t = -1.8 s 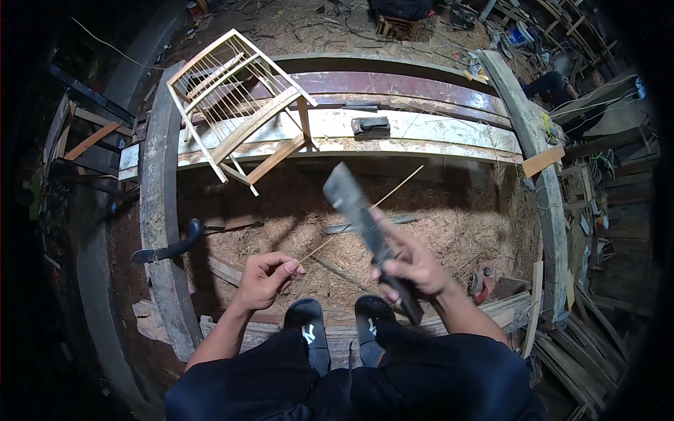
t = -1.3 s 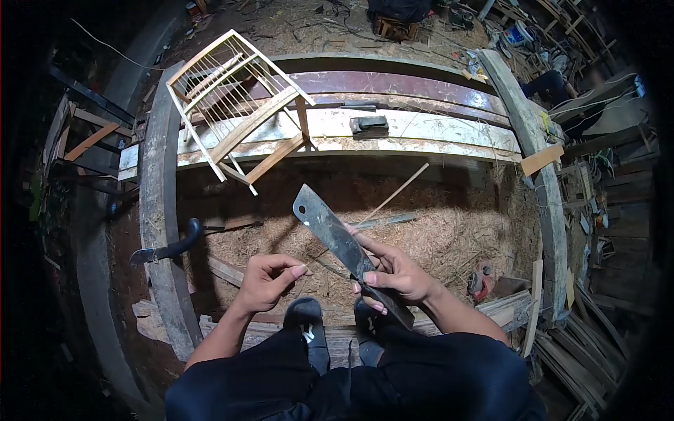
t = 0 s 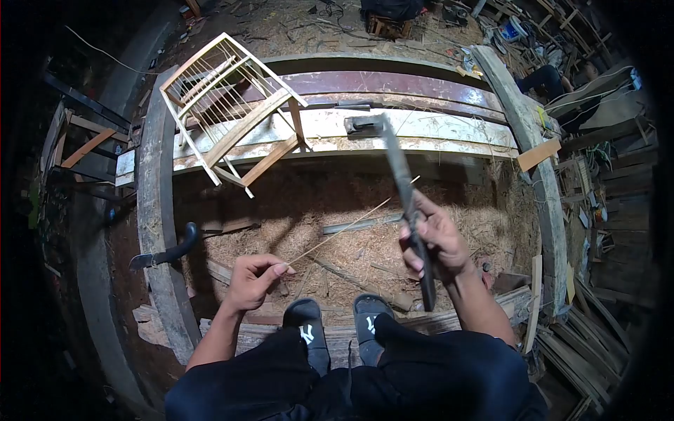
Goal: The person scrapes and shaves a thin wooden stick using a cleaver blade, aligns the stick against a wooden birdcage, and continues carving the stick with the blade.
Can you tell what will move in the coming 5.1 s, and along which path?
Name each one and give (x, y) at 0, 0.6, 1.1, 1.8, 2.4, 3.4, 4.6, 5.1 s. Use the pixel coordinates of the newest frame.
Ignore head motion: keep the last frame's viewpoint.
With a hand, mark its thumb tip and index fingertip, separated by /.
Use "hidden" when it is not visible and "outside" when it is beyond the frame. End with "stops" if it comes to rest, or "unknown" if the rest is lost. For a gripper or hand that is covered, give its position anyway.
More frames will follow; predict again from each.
metal cleaver with dark handle: (408, 205) (382, 216) (372, 223) (349, 241) (343, 251) (343, 250) (354, 246) (358, 243)
thin wooden stick: (348, 227) (347, 224) (347, 230) (334, 247) (350, 227) (353, 229) (334, 251) (336, 248)
left hand: (283, 266)/(290, 272) (280, 269)/(285, 269) (301, 265)/(305, 262) (322, 258)/(326, 255) (319, 259)/(324, 256) (320, 267)/(327, 259) stops
right hand: (422, 224)/(402, 189) (397, 248)/(380, 195) (381, 250)/(367, 210) (363, 266)/(342, 234) (360, 275)/(335, 246) (361, 277)/(340, 229) (370, 271)/(344, 240) (374, 262)/(347, 235)

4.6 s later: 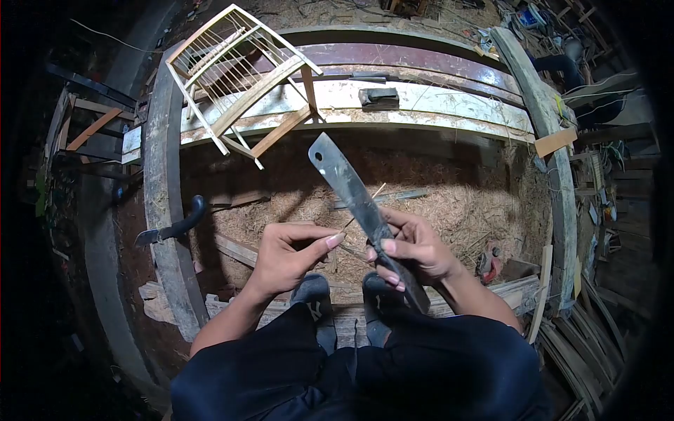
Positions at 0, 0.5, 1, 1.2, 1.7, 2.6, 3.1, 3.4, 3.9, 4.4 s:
metal cleaver with dark handle: (370, 219) (374, 216) (368, 218) (356, 231) (360, 229) (363, 229) (363, 230) (357, 237) (371, 226) (372, 219)
thin wooden stick: (348, 224) (349, 221) (349, 223) (363, 208) (366, 210) (371, 209) (369, 211) (366, 215) (347, 229) (350, 227)
right hand: (386, 247)/(359, 212) (391, 237)/(363, 208) (386, 244)/(358, 213) (380, 250)/(352, 219) (375, 255)/(350, 225) (384, 259)/(358, 218) (385, 256)/(355, 223) (377, 265)/(349, 235) (389, 253)/(363, 220) (388, 245)/(363, 211)

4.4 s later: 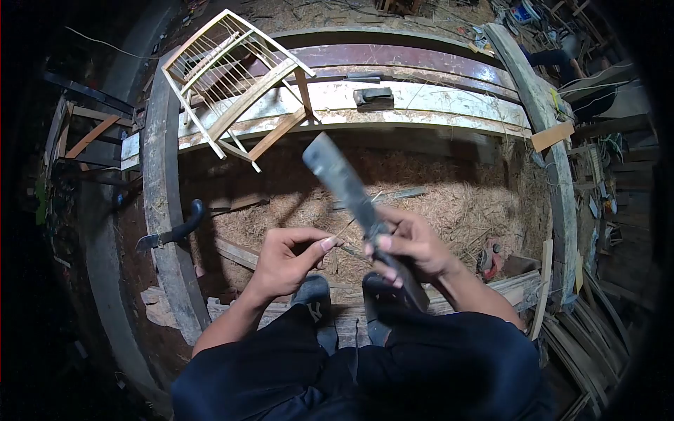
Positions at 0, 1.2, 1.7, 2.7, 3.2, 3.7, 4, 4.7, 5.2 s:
metal cleaver with dark handle: (366, 218) (362, 222) (347, 240) (395, 191) (344, 241) (356, 229) (359, 225) (433, 173) (409, 169)
thin wooden stick: (345, 226) (342, 225) (357, 216) (346, 220) (356, 206) (360, 207) (342, 229) (351, 225) (355, 225)
right hand: (383, 242)/(358, 210) (381, 251)/(355, 210) (365, 265)/(338, 233) (406, 211)/(386, 177) (361, 268)/(335, 233) (374, 252)/(347, 220) (376, 249)/(351, 216) (440, 172)/(424, 150) (383, 200)/(397, 182)

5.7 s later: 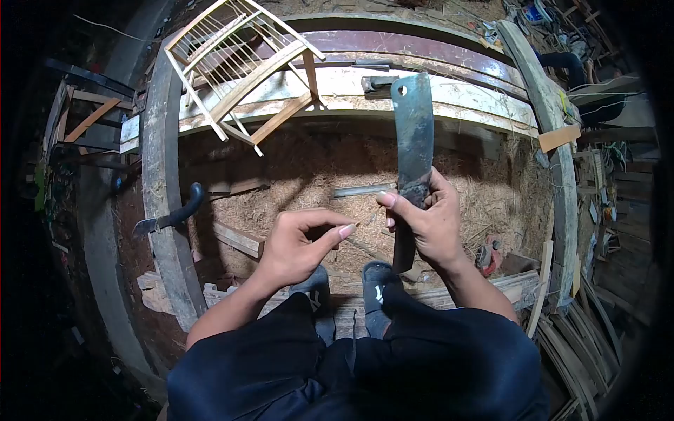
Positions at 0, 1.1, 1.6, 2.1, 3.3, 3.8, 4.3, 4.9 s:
metal cleaver with dark handle: (414, 168) (337, 212) (342, 206) (347, 197) (349, 201) (335, 214) (350, 189) (341, 202)
thin wooden stick: (366, 216) (337, 185) (339, 180) (347, 172) (346, 176) (345, 193) (340, 213) (353, 185)
left hand: (349, 231)/(351, 225) (320, 217)/(330, 193) (319, 221)/(324, 206) (324, 221)/(328, 210) (321, 218)/(327, 218) (325, 223)/(331, 216) (329, 228)/(333, 221) (331, 225)/(333, 228)
right hand: (386, 195)/(398, 177) (356, 236)/(350, 210) (356, 237)/(352, 213) (360, 225)/(362, 202) (360, 227)/(361, 202) (352, 238)/(351, 214) (364, 217)/(364, 193) (354, 231)/(354, 209)

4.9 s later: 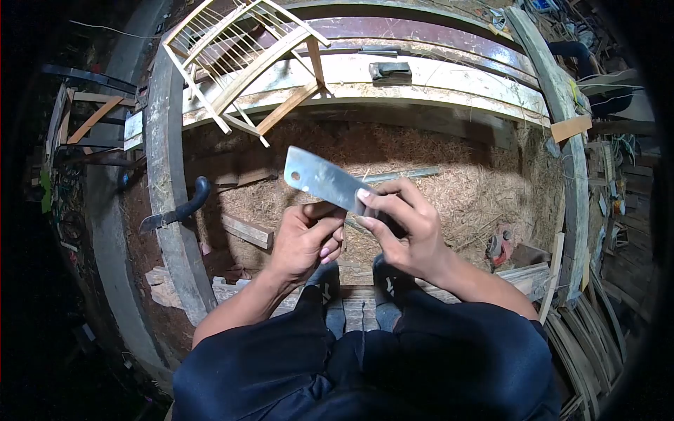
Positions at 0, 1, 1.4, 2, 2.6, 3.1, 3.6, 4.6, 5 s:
metal cleaver with dark handle: (351, 195) (348, 199) (357, 186) (349, 196) (355, 188) (343, 208) (432, 158) (491, 163) (484, 158)
thin wooden stick: (363, 177) (363, 181) (350, 209) (366, 178) (349, 210) (363, 190) (370, 200) (388, 181) (356, 159)
left hand: (341, 219)/(343, 222) (340, 222)/(336, 230) (344, 222)/(348, 227) (341, 221)/(345, 226) (346, 220)/(347, 227) (334, 213)/(345, 211) (352, 222)/(367, 204) (321, 211)/(322, 208) (269, 174)/(279, 168)
right hand: (365, 226)/(365, 202) (365, 227)/(365, 201) (369, 217)/(372, 191) (361, 229)/(362, 203) (368, 219)/(370, 193) (362, 230)/(362, 205) (415, 164)/(403, 164) (474, 148)/(472, 140) (465, 145)/(467, 136)

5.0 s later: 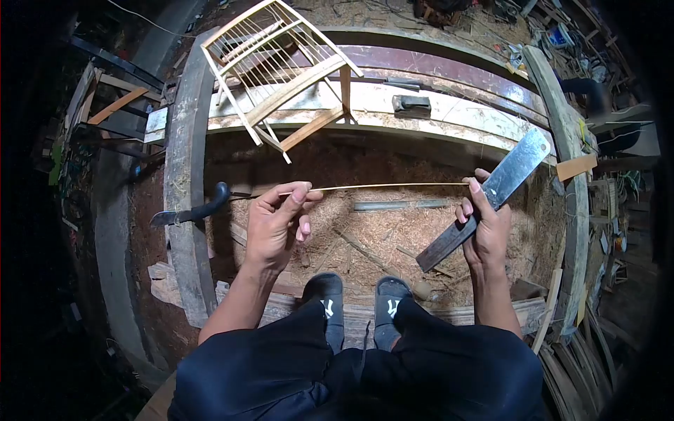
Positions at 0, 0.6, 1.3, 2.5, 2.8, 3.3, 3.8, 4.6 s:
metal cleaver with dark handle: (491, 194) (496, 194) (503, 194) (364, 222) (365, 228) (366, 228) (376, 211) (384, 209)
thin wooden stick: (379, 185) (381, 187) (405, 207) (395, 168) (395, 170) (397, 182) (397, 185) (397, 193)
left hand: (300, 189)/(308, 185) (289, 186)/(304, 171) (336, 226)/(340, 224) (350, 224)/(356, 207) (353, 223)/(359, 209) (359, 239)/(368, 222) (363, 243)/(375, 211) (361, 240)/(375, 223)

